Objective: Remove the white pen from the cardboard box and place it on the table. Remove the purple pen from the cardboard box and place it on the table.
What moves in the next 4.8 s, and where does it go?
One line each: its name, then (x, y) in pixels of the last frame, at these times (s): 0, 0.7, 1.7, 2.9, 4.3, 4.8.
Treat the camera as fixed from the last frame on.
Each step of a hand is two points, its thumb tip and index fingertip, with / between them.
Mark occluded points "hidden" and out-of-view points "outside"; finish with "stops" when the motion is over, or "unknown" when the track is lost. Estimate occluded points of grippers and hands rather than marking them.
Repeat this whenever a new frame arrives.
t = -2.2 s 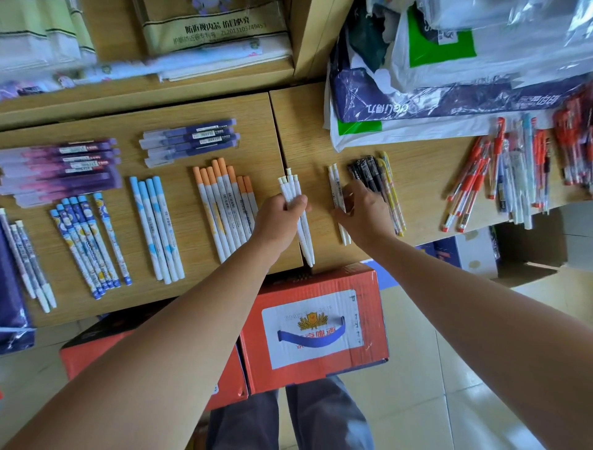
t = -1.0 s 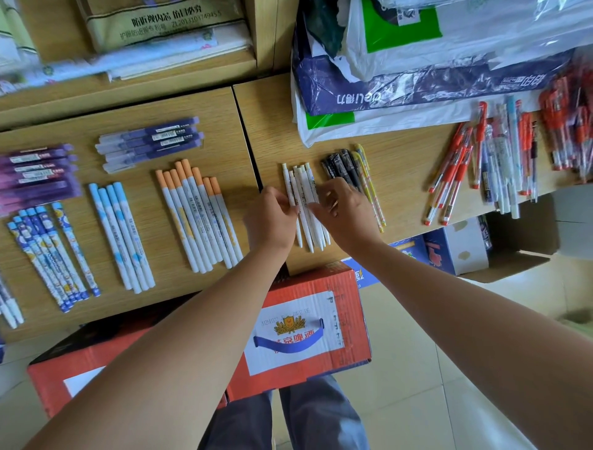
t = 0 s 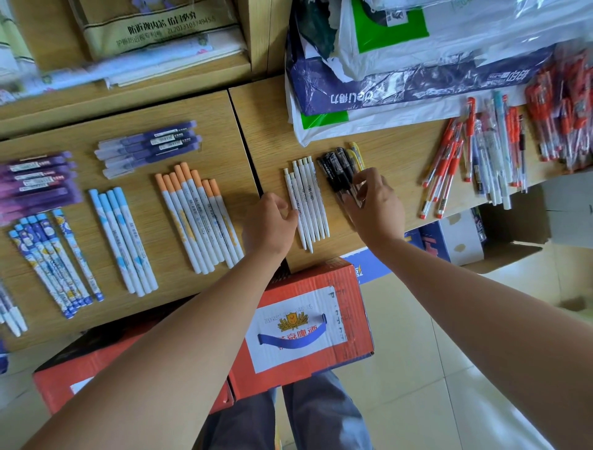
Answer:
bunch of black pens: (345, 183) (345, 183) (373, 174) (368, 175) (363, 181) (363, 181)
yellow patterned pen: (358, 172) (370, 175) (393, 163) (392, 171) stops
yellow patterned pen: (363, 167) (376, 167) (406, 162) stops
small bunch of red pens: (443, 169) (443, 169) (443, 169) (443, 169) (446, 164) (455, 162)
left hand: (296, 205)/(285, 204) (300, 204)/(289, 200) (311, 200)/(291, 199) (330, 201)/(331, 187) (426, 180)/(428, 164) (454, 176)/(453, 156)
right hand: (346, 194)/(357, 182) (367, 182)/(369, 181) (364, 192)/(382, 170) (367, 191)/(381, 171) (436, 189)/(431, 166) (487, 159)/(488, 158)

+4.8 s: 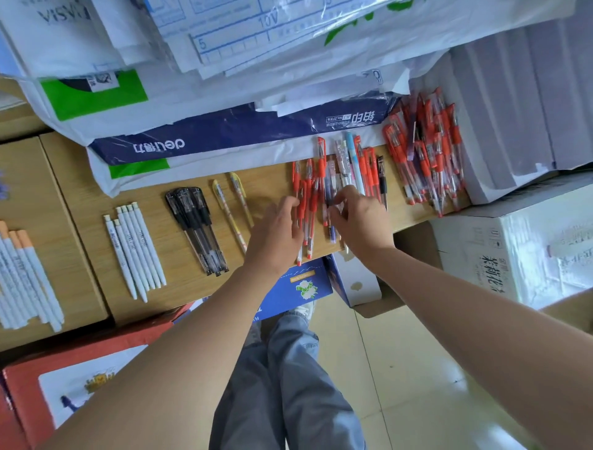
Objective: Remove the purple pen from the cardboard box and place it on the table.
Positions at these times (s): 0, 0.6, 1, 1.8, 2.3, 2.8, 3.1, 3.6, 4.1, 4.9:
dark purple pen with frosted cap: (329, 209) (328, 196) (316, 199) (369, 190) (366, 189) (375, 175) (368, 173) (357, 178) (357, 181) (326, 220)
pink-purple pen with frosted cap: hidden hidden hidden hidden hidden (397, 183) (386, 189) (375, 194) (375, 194) (354, 197)
pink-purple pen with frosted cap: hidden hidden hidden hidden hidden hidden hidden hidden (419, 154) (366, 202)
left hand: (295, 225)/(297, 201) (291, 227)/(294, 205) (317, 199)/(314, 216) (374, 180)/(377, 194) (369, 167)/(374, 179) (386, 160)/(393, 171) (376, 163)/(388, 174) (369, 169)/(369, 183) (367, 169)/(371, 181) (326, 188)/(340, 201)
right hand: (335, 205)/(340, 203) (332, 212)/(342, 218) (327, 229)/(331, 234) (417, 145)/(423, 149) (416, 154)/(422, 168) (421, 174)/(416, 188) (411, 167)/(418, 161) (399, 171)/(407, 167) (415, 154)/(421, 167) (358, 211)/(355, 221)

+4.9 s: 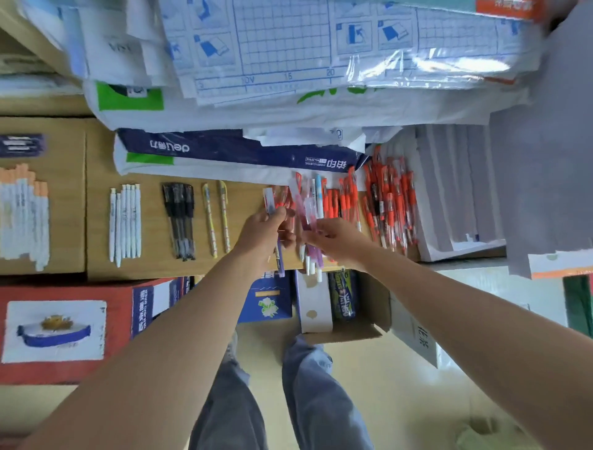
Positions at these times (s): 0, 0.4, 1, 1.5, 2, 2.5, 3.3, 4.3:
dark purple pen with frosted cap: (275, 232) (163, 251) outside outside outside outside outside outside
pink-purple pen with frosted cap: (305, 221) (187, 274) (13, 308) outside outside outside outside outside
pink-purple pen with frosted cap: (313, 227) (201, 281) (24, 313) outside outside outside outside outside
left hand: (283, 208)/(291, 220) (158, 231)/(159, 251) outside outside outside outside outside outside
right hand: (304, 232)/(303, 241) (179, 280)/(178, 291) outside outside outside outside outside outside

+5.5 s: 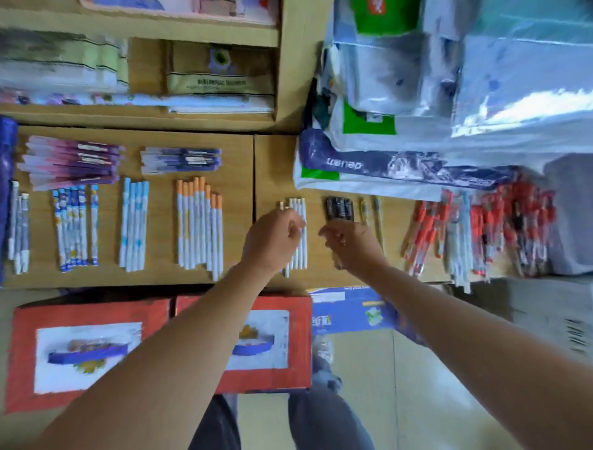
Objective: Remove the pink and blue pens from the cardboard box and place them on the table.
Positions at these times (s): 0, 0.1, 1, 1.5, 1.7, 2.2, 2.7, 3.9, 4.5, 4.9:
small bunch of red pens: (423, 234) (423, 234) (426, 232) (429, 223) (423, 227) stops
white pen with blue cap: hidden hidden (470, 231) (470, 231) (470, 231) (472, 228) (476, 233) (443, 261) (443, 259) (405, 284)
pair of white pens with pink caps: hidden hidden (465, 244) (465, 244) (465, 244) (465, 244) (465, 244) (465, 244) (465, 246) (418, 281)
left hand: (295, 226)/(303, 224) (326, 234)/(335, 233) (395, 260)/(396, 247) (446, 247)/(451, 230) (459, 249)/(467, 227) (455, 248)/(458, 232) (468, 231)/(457, 230) (447, 241)/(435, 255) (443, 238)/(440, 248) (398, 252)/(402, 272)
right hand: (327, 235)/(320, 236) (363, 245)/(356, 247) (420, 263)/(412, 241) (483, 245)/(478, 239) (471, 244)/(475, 244) (469, 241)/(476, 239) (475, 254)/(478, 254) (462, 251)/(475, 251) (462, 255)/(462, 253) (421, 291)/(405, 286)

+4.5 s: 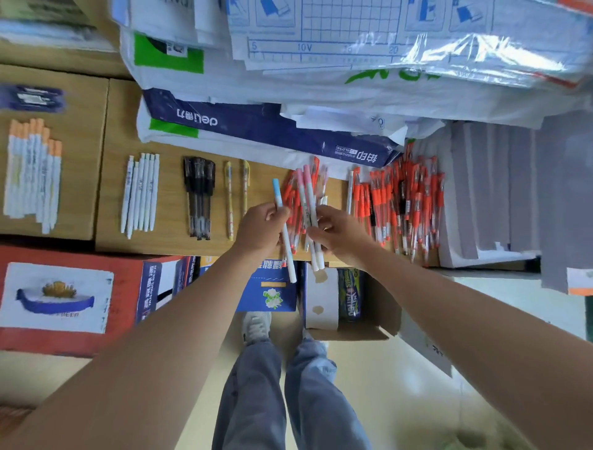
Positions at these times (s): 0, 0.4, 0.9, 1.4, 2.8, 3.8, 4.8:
white pen with blue cap: (284, 231) (212, 250) (17, 287) outside outside outside outside
pair of white pens with pink caps: (310, 219) (231, 250) (47, 291) outside (94, 179) (83, 170) (34, 163)
left hand: (287, 208)/(289, 220) (206, 214)/(214, 238) (12, 251)/(19, 281) outside outside outside/(12, 167) outside/(15, 159)
right hand: (308, 229)/(304, 226) (228, 259)/(219, 254) (36, 302)/(45, 300) outside (92, 184)/(103, 180) (79, 184)/(98, 169) (32, 164)/(45, 169)

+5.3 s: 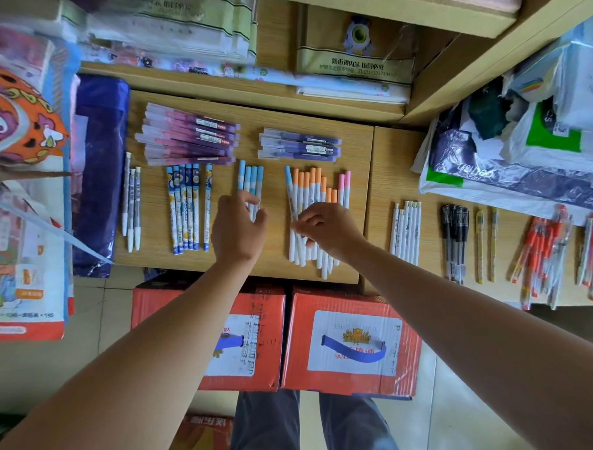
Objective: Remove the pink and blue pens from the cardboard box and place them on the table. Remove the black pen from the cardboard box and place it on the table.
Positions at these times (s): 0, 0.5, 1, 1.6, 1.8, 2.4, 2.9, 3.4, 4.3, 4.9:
white pen with blue cap: (295, 215) (262, 214) (256, 211) (256, 211) (256, 211) (256, 211) (256, 211) (256, 211) hidden hidden
pair of white pens with pink caps: (342, 204) (342, 204) (342, 204) (346, 218) (351, 218) (343, 218) stops
bunch of white pens with orange caps: (315, 215) (315, 215) (315, 215) (311, 215) (313, 216) (297, 213) (299, 214) (318, 223) hidden hidden
slim white pen: hidden hidden hidden hidden hidden hidden hidden hidden (559, 267) (548, 259)
left hand: (263, 205)/(256, 199) (245, 217)/(235, 193) (254, 213)/(244, 194) (331, 230)/(321, 211) (337, 227)/(322, 209) (316, 221)/(306, 211) (322, 221)/(315, 210) (416, 246)/(417, 246) (543, 289)/(546, 262) (573, 247)/(560, 259)
right hand: (293, 226)/(299, 227) (263, 217)/(269, 210) (301, 208)/(300, 205) (342, 223)/(350, 219) (342, 225)/(356, 219) (334, 224)/(352, 217) (343, 223)/(358, 222) (430, 254)/(429, 257) (553, 290)/(561, 290) (592, 272)/outside

